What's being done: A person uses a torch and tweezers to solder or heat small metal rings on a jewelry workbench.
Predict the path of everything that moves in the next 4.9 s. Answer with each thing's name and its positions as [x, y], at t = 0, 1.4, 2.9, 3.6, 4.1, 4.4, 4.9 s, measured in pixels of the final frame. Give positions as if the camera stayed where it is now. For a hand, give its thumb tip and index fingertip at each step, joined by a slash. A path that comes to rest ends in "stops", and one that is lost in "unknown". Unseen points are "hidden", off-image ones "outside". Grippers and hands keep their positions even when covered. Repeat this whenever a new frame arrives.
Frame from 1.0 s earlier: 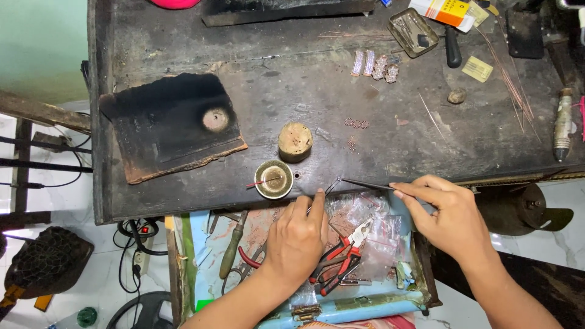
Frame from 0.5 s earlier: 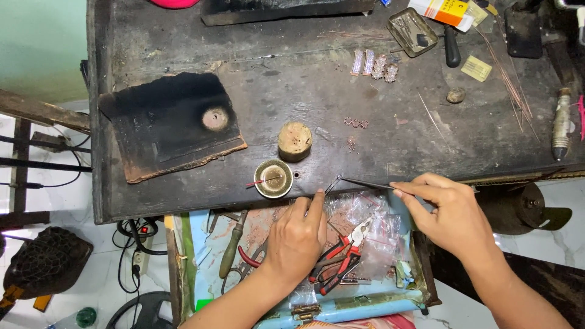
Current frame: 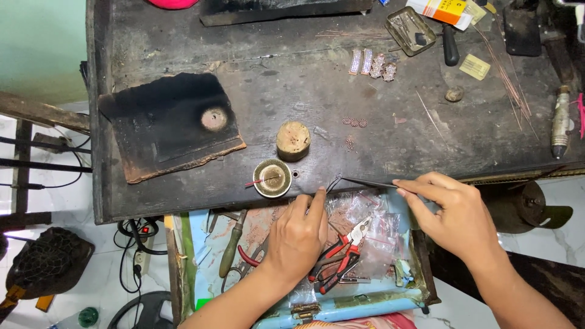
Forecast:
metal tweezers: [325, 192] [337, 191] [317, 210] [307, 208] [304, 199] [302, 202] [301, 202]
thin metal file with red handle: [404, 188] [413, 187] [421, 163] stops
small metal ring: [339, 176] [355, 175] hidden [320, 182] stops
left hand: [319, 206]/[322, 188] [334, 201]/[333, 189] [311, 219]/[313, 217] [302, 213]/[307, 219] [301, 209]/[303, 202] [298, 213]/[299, 207] [299, 211]/[298, 205]
right hand: [402, 193]/[395, 186] [419, 188]/[414, 187] [427, 188]/[429, 186] [361, 221]/[359, 216] stops

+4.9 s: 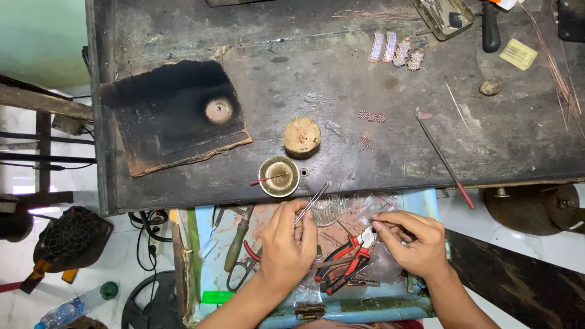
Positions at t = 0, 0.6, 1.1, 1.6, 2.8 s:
metal tweezers: [310, 205] [309, 209] [257, 231] [238, 233] [337, 191]
small metal ring: [329, 183] [329, 189] [290, 203] hidden [350, 176]
small copper ring cluster: [379, 118] [379, 118] [377, 120] hidden [354, 178]
left hand: [307, 214]/[307, 207] [298, 225]/[300, 216] [250, 251]/[241, 243] [231, 245]/[228, 238] [327, 204]/[327, 195]
right hand: [376, 225]/[375, 219] [383, 215]/[382, 208] [384, 126]/[383, 111] [334, 191]/[335, 172] [352, 197]/[362, 182]

